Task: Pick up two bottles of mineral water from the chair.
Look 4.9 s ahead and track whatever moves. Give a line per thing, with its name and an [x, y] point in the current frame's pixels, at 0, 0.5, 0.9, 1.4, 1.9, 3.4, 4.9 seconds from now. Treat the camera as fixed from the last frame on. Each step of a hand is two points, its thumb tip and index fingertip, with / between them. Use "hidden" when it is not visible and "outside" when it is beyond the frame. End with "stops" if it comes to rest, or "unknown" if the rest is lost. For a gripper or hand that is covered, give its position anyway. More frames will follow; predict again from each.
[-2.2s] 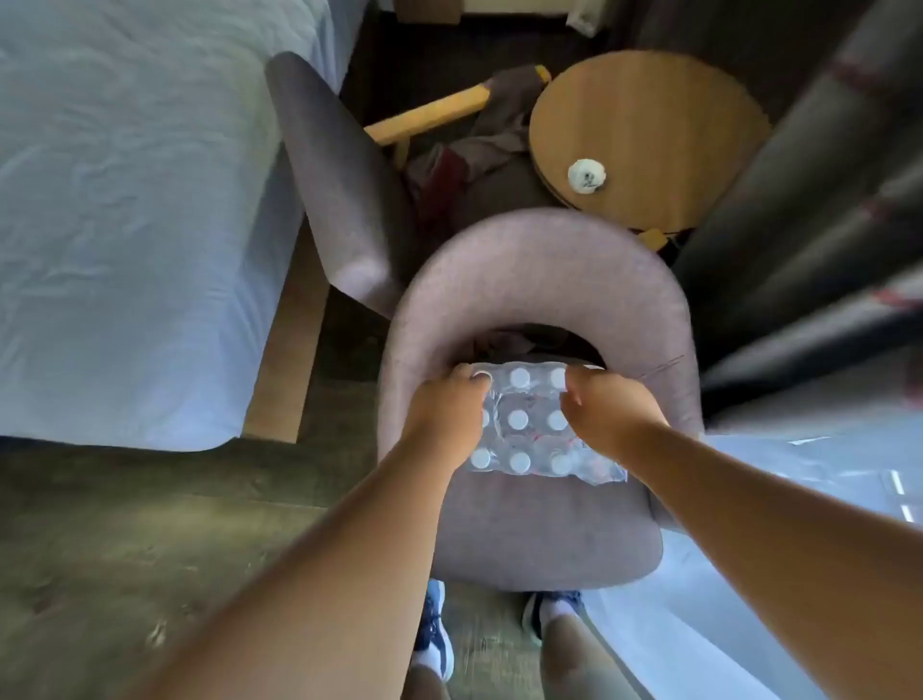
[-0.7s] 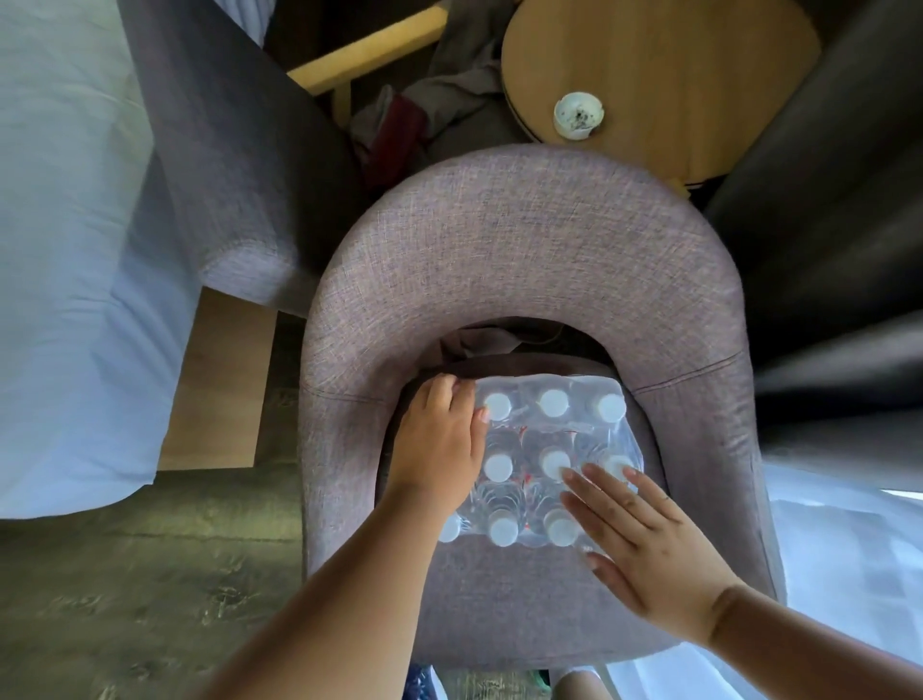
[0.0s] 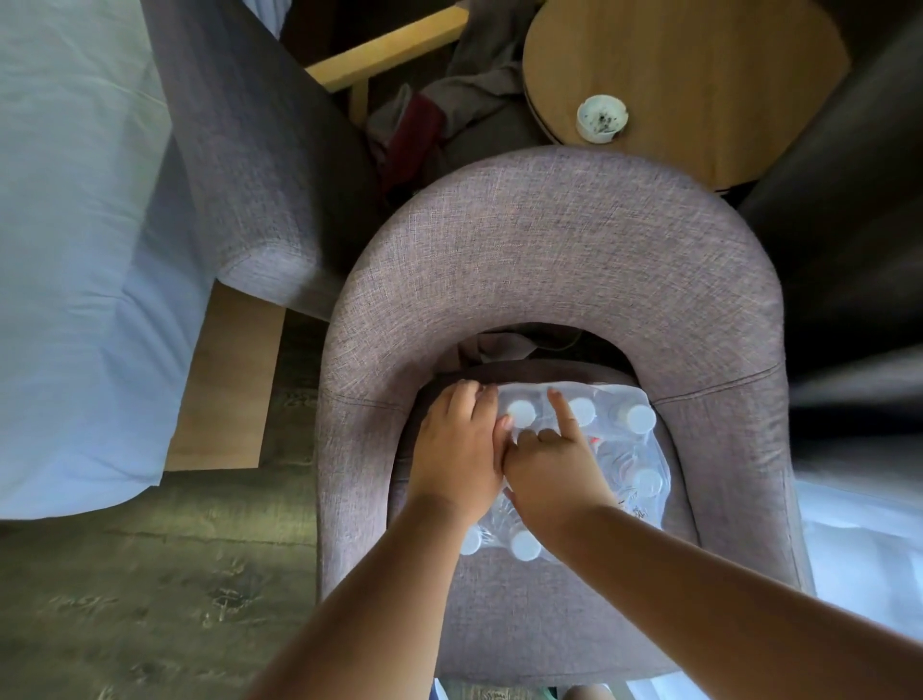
clear water bottle with red-and-white label: hidden hidden [547, 421] [541, 409] [554, 396] [543, 419] [545, 427]
clear water bottle with red-and-white label: [580, 485] [580, 485] [580, 485] [580, 485] hidden [639, 430] [614, 434]
left hand: [500, 411]/[485, 398] [498, 411]/[492, 406] [487, 397]/[493, 386] [473, 399]/[488, 390] [598, 464]/[553, 438] [590, 489]/[553, 447] [594, 469]/[569, 441]
right hand: [534, 463]/[521, 433] [539, 471]/[559, 482] [543, 383]/[543, 365] [534, 303]/[527, 306] [544, 301]/[536, 295] [640, 379]/[649, 374] [594, 454]/[624, 466]

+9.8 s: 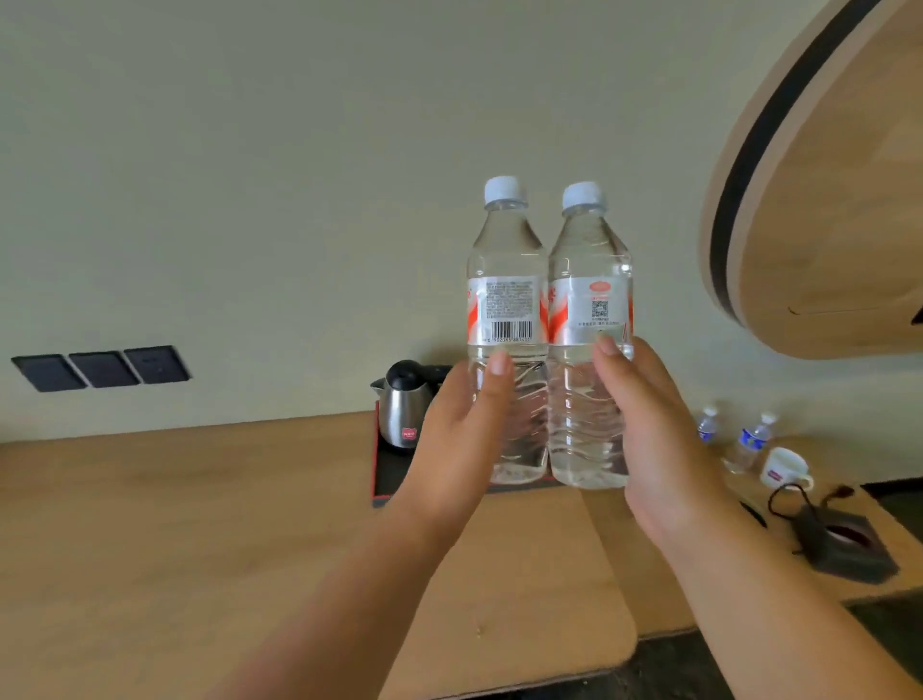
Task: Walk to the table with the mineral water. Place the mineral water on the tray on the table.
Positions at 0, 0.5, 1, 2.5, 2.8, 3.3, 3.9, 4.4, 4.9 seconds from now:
clear water bottle with red-and-white label: [508, 332] [454, 384] [450, 458] [485, 452] [482, 465] [479, 472] [488, 468] [510, 385] [505, 355]
clear water bottle with red-and-white label: [590, 335] [512, 369] [488, 441] [516, 450] [511, 460] [511, 464] [519, 460] [540, 380] [530, 348]
left hand: [502, 343]/[530, 353] [477, 420]/[480, 387] [454, 495]/[462, 462] [482, 460]/[483, 436] [481, 452]/[477, 444] [474, 452]/[478, 444] [485, 453]/[485, 441] [503, 373]/[503, 367] [498, 341]/[502, 336]
right hand: [594, 340]/[574, 322] [512, 386]/[506, 361] [489, 474]/[474, 427] [510, 455]/[503, 423] [520, 447]/[513, 442] [520, 444]/[514, 439] [519, 441]/[515, 436] [536, 361]/[532, 354] [533, 335]/[533, 328]

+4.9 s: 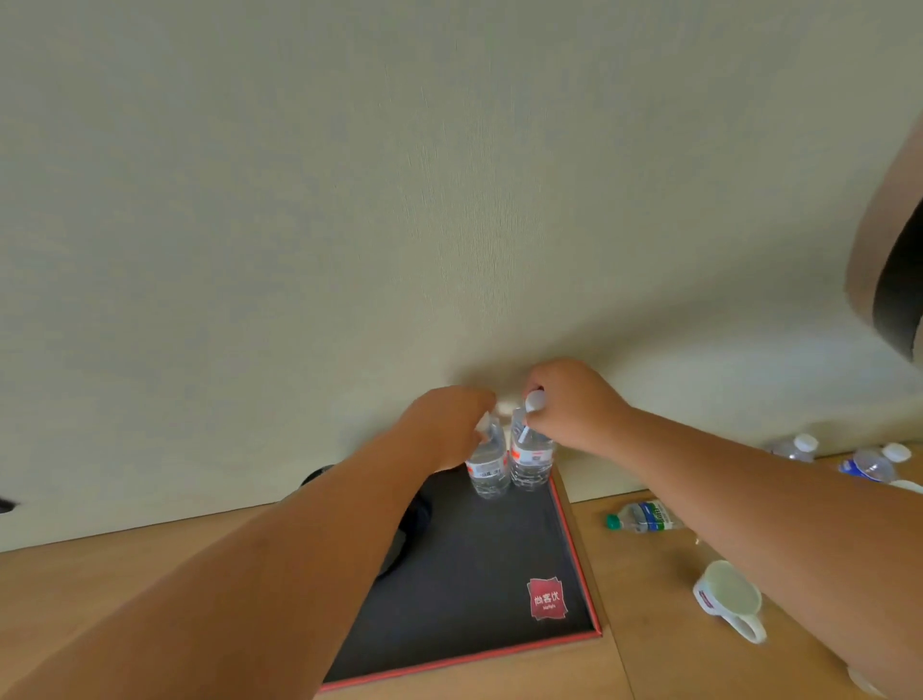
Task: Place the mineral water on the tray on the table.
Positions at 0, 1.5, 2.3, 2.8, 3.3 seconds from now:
clear water bottle with red-and-white label: [487, 459] [482, 466] [488, 457] [486, 456] [470, 483]
clear water bottle with red-and-white label: [531, 447] [525, 461] [526, 453] [524, 452] [517, 476]
left hand: [478, 426]/[484, 410] [484, 424]/[468, 417] [484, 423]/[477, 408] [484, 437]/[465, 419] [439, 563]/[434, 500]
right hand: [535, 417]/[534, 409] [537, 417]/[533, 424] [530, 412]/[520, 406] [528, 441]/[522, 391] [548, 542]/[561, 460]

